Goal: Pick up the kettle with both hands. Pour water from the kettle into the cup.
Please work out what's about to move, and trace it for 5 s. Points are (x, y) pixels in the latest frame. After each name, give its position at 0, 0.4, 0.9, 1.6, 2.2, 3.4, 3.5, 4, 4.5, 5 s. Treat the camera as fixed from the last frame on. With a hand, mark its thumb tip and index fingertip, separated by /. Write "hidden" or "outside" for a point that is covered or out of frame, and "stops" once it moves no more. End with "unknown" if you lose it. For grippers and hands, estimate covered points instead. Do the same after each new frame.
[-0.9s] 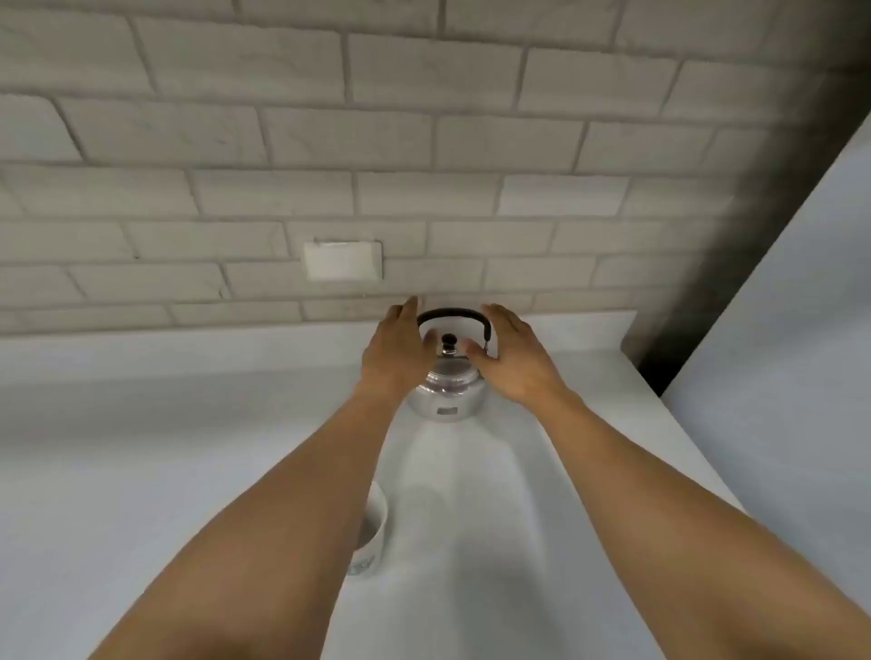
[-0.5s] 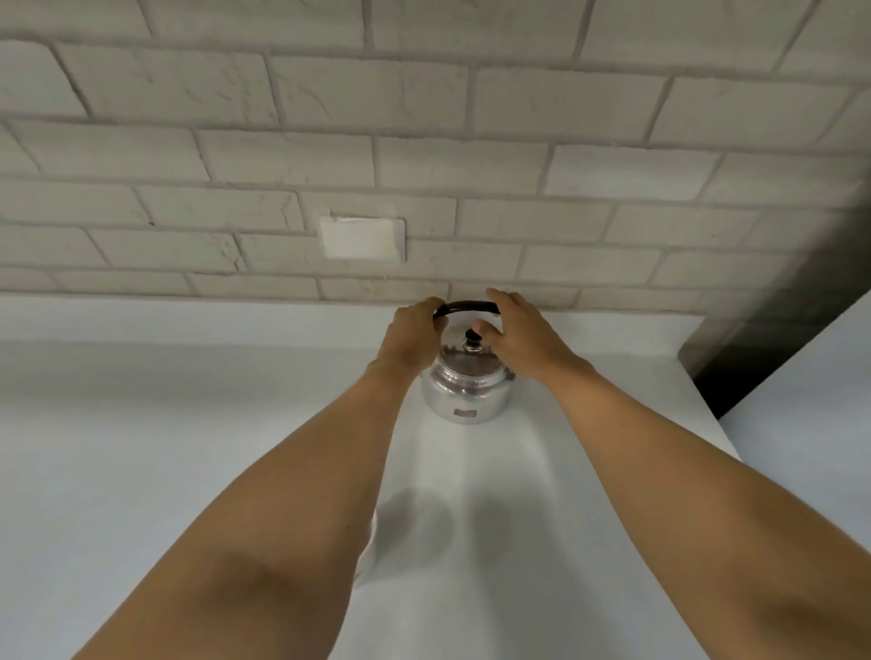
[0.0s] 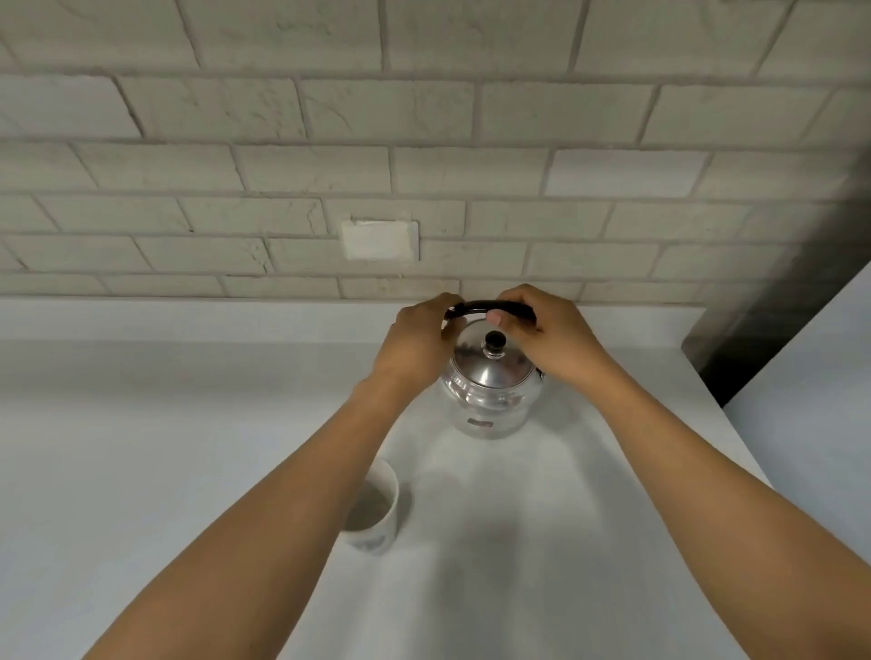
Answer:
silver kettle with black handle: (490, 382) (510, 461) (508, 509) (504, 505) (507, 495) (511, 491) (512, 492) (511, 490) (505, 485) (499, 488)
left hand: (460, 317)/(460, 300) (511, 487)/(493, 413) (532, 517)/(476, 433) (503, 495)/(444, 425) (494, 484)/(449, 420) (489, 481)/(456, 421) (490, 481)/(457, 421) (487, 480)/(460, 421) (478, 479)/(457, 423) (471, 482)/(454, 425)
right hand: (494, 314)/(494, 311) (507, 361)/(501, 344) (479, 424)/(468, 399) (391, 427)/(385, 396) (365, 426)/(359, 403) (347, 427)/(345, 398) (344, 427)/(345, 398) (343, 426)/(347, 403) (338, 424)/(341, 398) (333, 428)/(347, 404)

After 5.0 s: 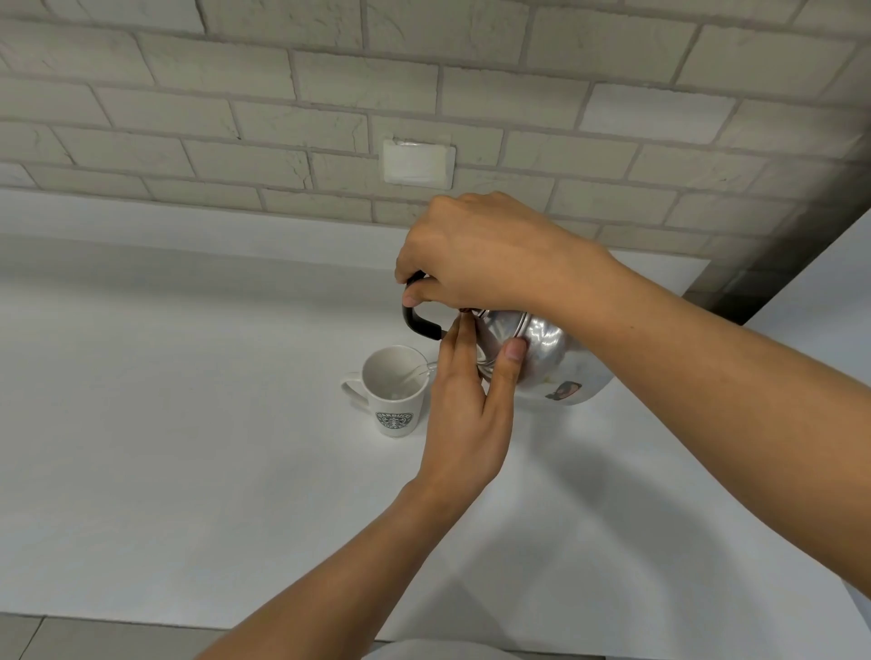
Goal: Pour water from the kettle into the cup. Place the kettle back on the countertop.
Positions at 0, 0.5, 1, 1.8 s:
silver kettle with black handle: (531, 348) (531, 354) (526, 360) (499, 299)
left hand: (512, 334)/(494, 303) (515, 345)/(481, 304) (485, 332)/(462, 325) (464, 237)/(469, 235)
right hand: (398, 286)/(406, 274) (402, 285)/(401, 273) (503, 268)/(499, 246) (547, 264)/(543, 266)

